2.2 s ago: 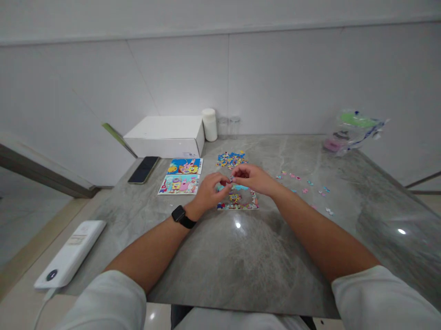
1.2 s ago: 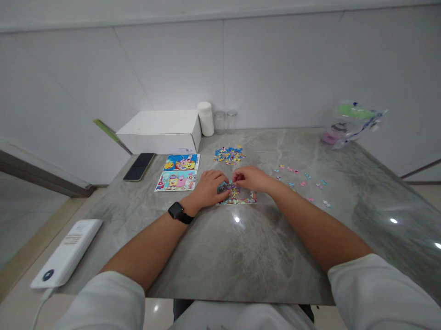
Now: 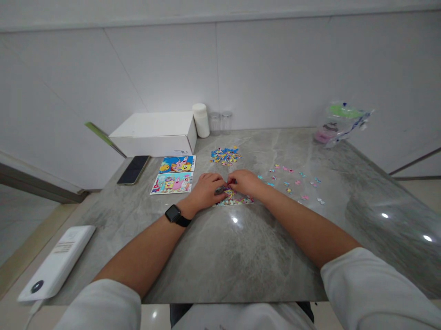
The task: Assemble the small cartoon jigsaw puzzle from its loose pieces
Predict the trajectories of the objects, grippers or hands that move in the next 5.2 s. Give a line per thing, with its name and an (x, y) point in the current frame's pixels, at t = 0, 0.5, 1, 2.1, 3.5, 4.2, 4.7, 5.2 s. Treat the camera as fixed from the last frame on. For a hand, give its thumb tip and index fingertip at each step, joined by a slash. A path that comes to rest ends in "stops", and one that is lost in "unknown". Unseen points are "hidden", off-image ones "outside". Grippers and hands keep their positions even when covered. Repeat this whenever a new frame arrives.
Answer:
light blue puzzle piece: hidden hidden hidden hidden hidden hidden (317, 175) (256, 148)
left hand: (227, 196)/(227, 188) (227, 196)/(228, 191) (226, 194)/(229, 192) (225, 189)/(226, 189) (219, 176)/(220, 175) stops
right hand: (230, 185)/(228, 185) (234, 181)/(230, 182) (232, 186)/(230, 187) (231, 177)/(230, 178) (296, 145)/(294, 146) (318, 180)/(317, 179) (319, 179)/(319, 178) (254, 149)/(256, 150)

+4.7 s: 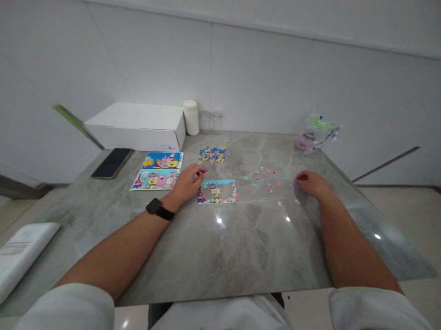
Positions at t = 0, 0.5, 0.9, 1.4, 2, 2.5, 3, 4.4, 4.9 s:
light blue puzzle piece: (296, 179) (244, 150) (214, 170) (209, 173) (209, 174) (208, 176) (208, 179) (208, 185) (208, 185)
left hand: (203, 174)/(208, 173) (204, 174)/(208, 173) (211, 175)/(211, 176) (205, 173)/(203, 176) (207, 173)/(204, 176) (208, 174)/(204, 179) (207, 176)/(205, 180) (206, 184)/(205, 183) (206, 184)/(205, 183)
right hand: (298, 182)/(297, 181) (242, 150)/(244, 151) (215, 170)/(213, 169) (211, 175)/(209, 172) (214, 175)/(210, 167) (212, 181)/(208, 179) (212, 184)/(208, 183) (214, 188)/(209, 189) (214, 188)/(209, 190)

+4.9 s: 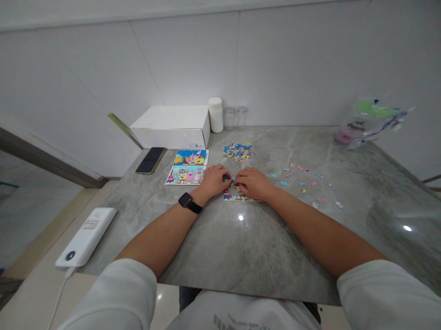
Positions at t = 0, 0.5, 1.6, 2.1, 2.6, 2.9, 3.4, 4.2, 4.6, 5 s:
pink puzzle piece: hidden hidden hidden hidden (304, 170) (300, 162) (250, 170) (243, 175) (242, 178) (247, 183)
left hand: (231, 180)/(230, 179) (230, 177)/(229, 179) (231, 172)/(231, 171) (225, 174)/(229, 171) (225, 174)/(230, 171) (226, 174)/(231, 171) (238, 174)/(237, 176) (240, 175)/(238, 179) (242, 179)/(240, 183) (245, 182)/(243, 187)
right hand: (239, 185)/(235, 186) (250, 167)/(242, 169) (311, 143)/(306, 142) (314, 168)/(315, 165) (308, 176)/(308, 175) (298, 163)/(300, 162) (250, 171)/(250, 169) (253, 164)/(250, 162) (251, 184)/(249, 179) (251, 185)/(248, 186)

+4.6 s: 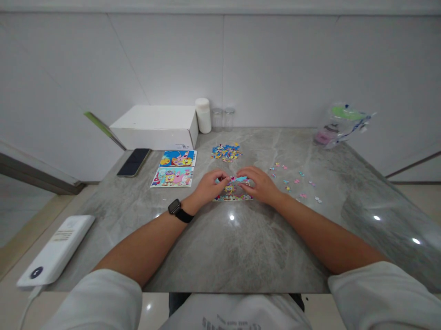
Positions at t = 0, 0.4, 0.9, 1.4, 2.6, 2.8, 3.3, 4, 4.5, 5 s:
pink puzzle piece: (229, 179) (234, 184) (235, 188) stops
left hand: (229, 180)/(228, 184) (232, 183)/(231, 187) (224, 187)/(232, 188) (226, 191)/(235, 193) (222, 180)/(228, 177) (221, 179)/(226, 174) (222, 179)/(227, 175) (226, 182)/(230, 181) (224, 181)/(229, 179) (218, 176)/(224, 171)
right hand: (238, 184)/(236, 180) (238, 186)/(235, 186) (240, 189)/(237, 190) (239, 190)/(237, 190) (246, 178)/(242, 178) (263, 160)/(258, 160) (300, 137)/(297, 138) (303, 171)/(304, 169) (301, 178)/(298, 176) (300, 176)/(295, 175)

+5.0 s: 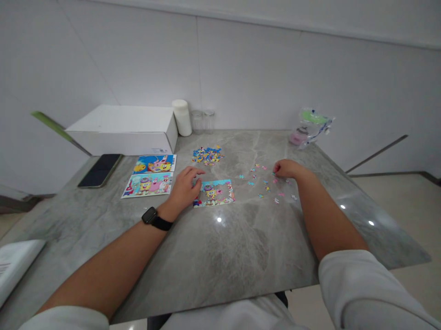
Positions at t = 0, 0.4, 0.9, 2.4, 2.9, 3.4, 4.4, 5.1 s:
light blue patterned puzzle piece: hidden (274, 175) (240, 161) (211, 176) (208, 178) (204, 180) (196, 180) (198, 190)
left hand: (199, 180)/(205, 175) (198, 179)/(202, 171) (198, 175)/(201, 170) (208, 181)/(208, 183) (207, 180)/(205, 183) (205, 180)/(203, 184) (195, 180)/(195, 181) (195, 190)/(197, 188)
right hand: (278, 176)/(275, 175) (278, 178)/(274, 177) (241, 162)/(240, 161) (212, 175)/(214, 179) (210, 180)/(211, 183) (210, 186)/(208, 185) (210, 189)/(207, 189) (204, 196)/(203, 195)

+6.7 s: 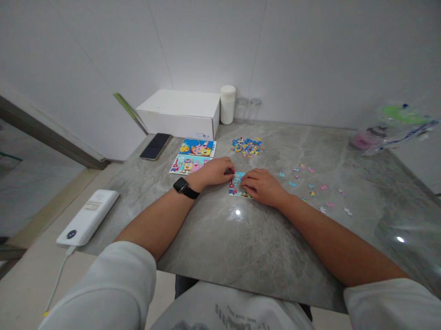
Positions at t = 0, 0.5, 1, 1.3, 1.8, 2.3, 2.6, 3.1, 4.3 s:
light blue patterned puzzle piece: (234, 176) (235, 178) (234, 179) (235, 180) (244, 175) (245, 172) (244, 175) (239, 178) (235, 181)
right hand: (244, 187)/(240, 188) (242, 184)/(239, 181) (236, 185)/(236, 180) (237, 185)/(237, 181) (244, 178)/(242, 177) (246, 175)/(244, 173) (243, 177)/(246, 175) (241, 182)/(237, 181) (238, 185)/(234, 183)

